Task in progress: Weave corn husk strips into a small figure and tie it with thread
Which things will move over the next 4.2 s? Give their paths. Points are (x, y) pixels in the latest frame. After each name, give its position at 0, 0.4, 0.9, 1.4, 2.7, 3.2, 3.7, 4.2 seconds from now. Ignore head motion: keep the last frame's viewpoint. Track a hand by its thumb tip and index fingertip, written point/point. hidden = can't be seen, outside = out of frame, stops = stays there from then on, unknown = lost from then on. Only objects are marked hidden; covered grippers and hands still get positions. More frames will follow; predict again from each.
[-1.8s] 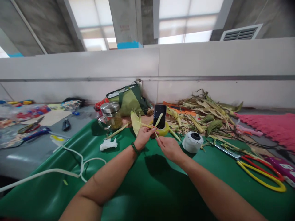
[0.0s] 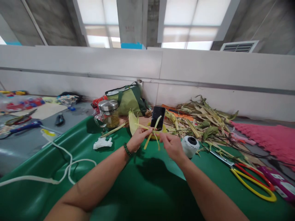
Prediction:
woven corn husk strips: (153, 130) (152, 129) (140, 123) (156, 136) (153, 132) (150, 129) (153, 134) (152, 133)
left hand: (155, 128)/(157, 130) (156, 129)/(154, 130) (145, 121)/(143, 125) (158, 145)/(157, 148) (155, 133)/(159, 130) (149, 130)/(153, 126) (156, 140)/(160, 132) (155, 135)/(157, 131)
right hand: (158, 132)/(160, 144) (153, 139)/(157, 148) (162, 136)/(165, 147) (153, 139)/(155, 137) (156, 137)/(154, 139) (156, 133)/(156, 142) (154, 137)/(155, 139) (153, 141)/(149, 142)

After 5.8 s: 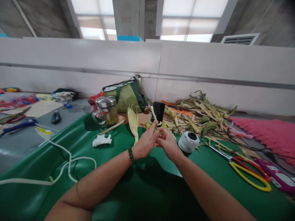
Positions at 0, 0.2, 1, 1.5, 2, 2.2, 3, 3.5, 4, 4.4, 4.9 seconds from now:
woven corn husk strips: (157, 125) (151, 122) (155, 129) (157, 131) (157, 130) (155, 129) (157, 131) (158, 132) (155, 135) stops
left hand: (158, 130)/(158, 121) (152, 128)/(154, 120) (158, 130)/(159, 127) (161, 135)/(162, 133) (160, 133)/(161, 132) (158, 132)/(158, 129) (161, 139)/(161, 139) (163, 138)/(160, 138) (157, 141)/(157, 140) (155, 139)/(157, 141) (154, 138)/(158, 136)
right hand: (152, 139)/(157, 133) (158, 131)/(160, 130) (157, 133)/(155, 135) (155, 134)/(155, 137) (157, 129)/(160, 134) (156, 134)/(159, 135) (157, 132)/(158, 135) (163, 127)/(160, 128) (155, 136)/(155, 139) (157, 135)/(154, 136) (157, 134)/(155, 136)

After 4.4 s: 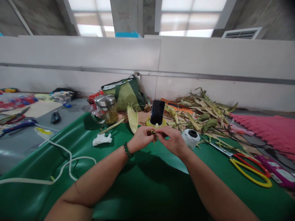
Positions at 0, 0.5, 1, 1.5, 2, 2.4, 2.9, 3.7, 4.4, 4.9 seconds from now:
woven corn husk strips: (155, 131) (155, 131) (154, 133) (154, 131) (154, 132) (154, 132) (154, 132) (154, 136) (160, 135) (158, 130)
left hand: (155, 137)/(157, 139) (154, 137)/(158, 134) (157, 136)/(154, 118) (158, 136)/(154, 119) (154, 136)/(154, 118) (154, 136)/(154, 117) (154, 135)/(151, 115) (160, 142)/(163, 138) (167, 136)/(160, 148) (164, 133)/(163, 139)
right hand: (158, 134)/(154, 134) (157, 132)/(155, 135) (155, 134)/(156, 135) (157, 133)/(153, 133) (157, 133)/(154, 136) (157, 132)/(155, 136) (157, 133)/(153, 135) (159, 133)/(155, 135) (170, 119)/(170, 125) (165, 126)/(166, 132)

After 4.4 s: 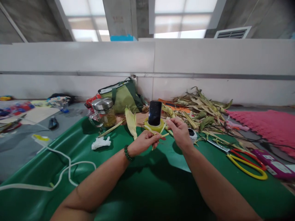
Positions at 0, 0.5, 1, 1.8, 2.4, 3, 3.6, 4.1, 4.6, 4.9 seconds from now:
woven corn husk strips: (158, 135) (155, 130) (152, 126) (155, 130) (157, 134) (153, 127) (155, 131) (156, 134) stops
left hand: (164, 136)/(158, 148) (162, 133)/(161, 139) (156, 127)/(157, 127) (158, 133)/(158, 141) (157, 127)/(161, 136) (157, 131)/(157, 129) (158, 140)/(159, 140) (159, 139)/(162, 140) (161, 143)/(162, 143) (160, 139)/(162, 142)
right hand: (166, 120)/(167, 125) (162, 126)/(164, 133) (154, 131)/(157, 138) (158, 127)/(158, 128) (159, 126)/(165, 135) (156, 127)/(160, 138) (155, 132)/(154, 133) (157, 132)/(158, 136) (155, 130)/(159, 133) (156, 129)/(160, 134)

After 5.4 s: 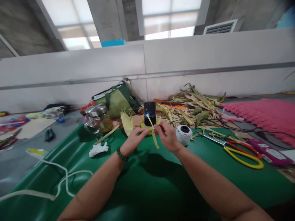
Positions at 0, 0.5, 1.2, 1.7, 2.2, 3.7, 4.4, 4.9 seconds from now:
woven corn husk strips: (153, 128) (150, 132) (150, 135) (148, 133) (146, 132) (144, 128) stops
left hand: (148, 129)/(150, 132) (153, 136)/(151, 139) (156, 137)/(154, 143) (148, 127)/(152, 139) (149, 129)/(143, 140) (148, 128)/(148, 127) (145, 126)/(150, 127) (147, 129)/(147, 129)
right hand: (155, 125)/(158, 130) (150, 130)/(154, 135) (151, 130)/(155, 136) (151, 128)/(158, 139) (149, 140)/(155, 144) (142, 136)/(145, 143) (141, 138)/(145, 145) (145, 137)/(151, 140)

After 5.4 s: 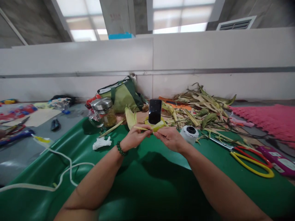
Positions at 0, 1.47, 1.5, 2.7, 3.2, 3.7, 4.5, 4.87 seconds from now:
woven corn husk strips: (152, 129) (158, 125) (157, 124) (155, 131) (153, 130) (149, 124) (150, 128) (151, 129)
right hand: (154, 133)/(160, 142) (153, 130)/(153, 130) (153, 129)/(152, 130) (158, 123)/(161, 136) (156, 131)/(159, 138) (143, 143)/(149, 137) (155, 131)/(151, 132) (156, 131)/(151, 133)

